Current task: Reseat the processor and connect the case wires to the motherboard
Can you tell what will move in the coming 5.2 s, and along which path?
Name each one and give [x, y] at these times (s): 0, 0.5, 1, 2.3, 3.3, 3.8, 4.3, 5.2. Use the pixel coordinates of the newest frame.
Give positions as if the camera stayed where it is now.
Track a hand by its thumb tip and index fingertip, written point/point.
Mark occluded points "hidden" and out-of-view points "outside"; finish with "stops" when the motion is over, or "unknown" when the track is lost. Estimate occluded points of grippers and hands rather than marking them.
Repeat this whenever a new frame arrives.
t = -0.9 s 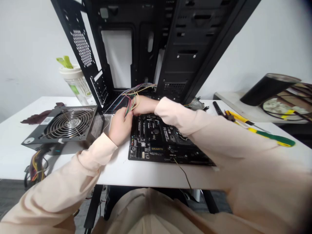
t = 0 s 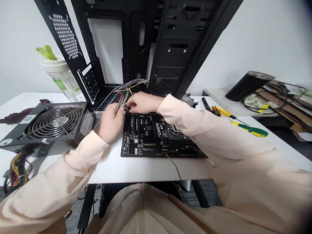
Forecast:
bundle of multicolored case wires: [124, 96] [129, 97] [131, 97] [132, 98] [126, 94] stops
left hand: [122, 107]/[123, 111] [129, 114]/[128, 119] [131, 116]/[129, 120] [134, 119]/[132, 120] [127, 111]/[128, 113] [123, 109]/[126, 112] [123, 108]/[125, 112] [123, 108]/[123, 113]
right hand: [132, 110]/[129, 110] [163, 147]/[156, 139] [164, 144]/[162, 141] [208, 147]/[210, 134] [199, 116]/[190, 108] [124, 106]/[120, 112] [127, 109]/[127, 109] [125, 112]/[123, 110]

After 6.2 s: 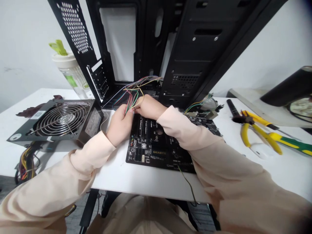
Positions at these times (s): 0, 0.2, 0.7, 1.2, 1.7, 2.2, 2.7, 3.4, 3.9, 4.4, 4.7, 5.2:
left hand: [131, 108]/[133, 111] [131, 109]/[133, 112] [132, 108]/[133, 114] [135, 108]/[135, 112] [135, 107]/[132, 111] [131, 105]/[130, 110] [127, 103]/[127, 108] [128, 106]/[129, 108] [129, 105]/[130, 108] [128, 106]/[129, 110] [129, 106]/[132, 111] [133, 107]/[134, 114]
right hand: [135, 111]/[134, 114] [134, 111]/[134, 113] [134, 112]/[133, 114] [133, 110]/[130, 113] [133, 103]/[134, 105] [136, 109]/[135, 106] [136, 112]/[134, 112] [137, 113]/[134, 114] [137, 113]/[134, 114] [136, 114]/[133, 114] [136, 109]/[136, 111] [129, 108]/[129, 111]

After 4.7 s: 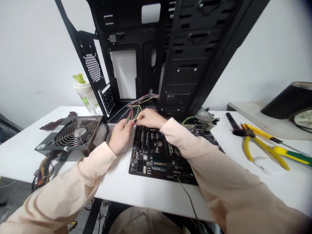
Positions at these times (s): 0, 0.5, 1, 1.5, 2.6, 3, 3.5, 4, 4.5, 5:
right hand: [138, 123]/[138, 125] [131, 123]/[131, 125] [135, 118]/[135, 123] [137, 114]/[137, 117] [139, 130]/[138, 130] [139, 129]/[139, 131] [139, 130]/[137, 132] [139, 129]/[136, 132] [136, 112]/[139, 110] [130, 119]/[137, 125]

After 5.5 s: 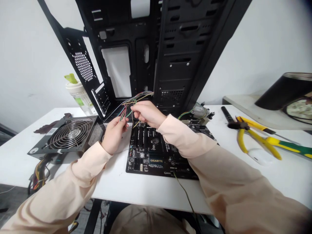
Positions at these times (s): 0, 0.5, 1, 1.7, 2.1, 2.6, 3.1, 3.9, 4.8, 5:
bundle of multicolored case wires: [127, 107] [128, 108] [129, 107] [131, 109] [131, 108] [130, 109] [130, 110] [132, 110] stops
left hand: [129, 119]/[128, 121] [132, 123]/[128, 124] [134, 124]/[128, 126] [134, 129]/[131, 129] [132, 130]/[129, 133] stops
right hand: [131, 107]/[135, 112] [132, 107]/[135, 110] [129, 124]/[131, 122] [137, 127]/[134, 129] [136, 127]/[133, 129] [134, 128]/[131, 129] stops

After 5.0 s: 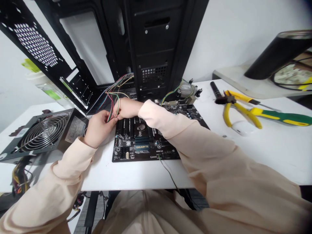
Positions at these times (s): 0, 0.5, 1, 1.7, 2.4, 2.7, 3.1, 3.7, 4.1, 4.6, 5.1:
bundle of multicolored case wires: [114, 98] [113, 97] [113, 97] [112, 97] [111, 97] [111, 97] [112, 97] [109, 96] [110, 95] [105, 94] [104, 93]
left hand: [117, 119]/[111, 122] [117, 119]/[111, 123] [118, 120]/[113, 124] [117, 121]/[114, 124] [115, 123]/[115, 126] [117, 121]/[113, 126] [116, 123]/[112, 126] [110, 113]/[110, 118] [112, 117]/[112, 115] [107, 111]/[104, 109] [103, 110]/[98, 110]
right hand: [119, 118]/[114, 119] [119, 119]/[115, 121] [119, 119]/[115, 121] [118, 120]/[117, 121] [118, 119]/[115, 121] [118, 119]/[115, 122] [117, 119]/[114, 122] [119, 118]/[115, 121] [120, 113]/[114, 112] [109, 125]/[116, 126] [104, 124]/[107, 128]

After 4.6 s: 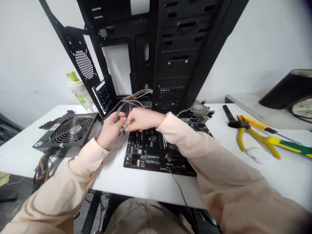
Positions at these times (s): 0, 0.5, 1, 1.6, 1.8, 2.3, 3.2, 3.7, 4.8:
right hand: [127, 130]/[133, 132] [121, 129]/[124, 133] [123, 129]/[125, 133] [130, 133]/[129, 135] [131, 133]/[129, 134] [131, 133]/[130, 135] [131, 134]/[129, 135] [131, 134]/[129, 135] [133, 133]/[132, 136]

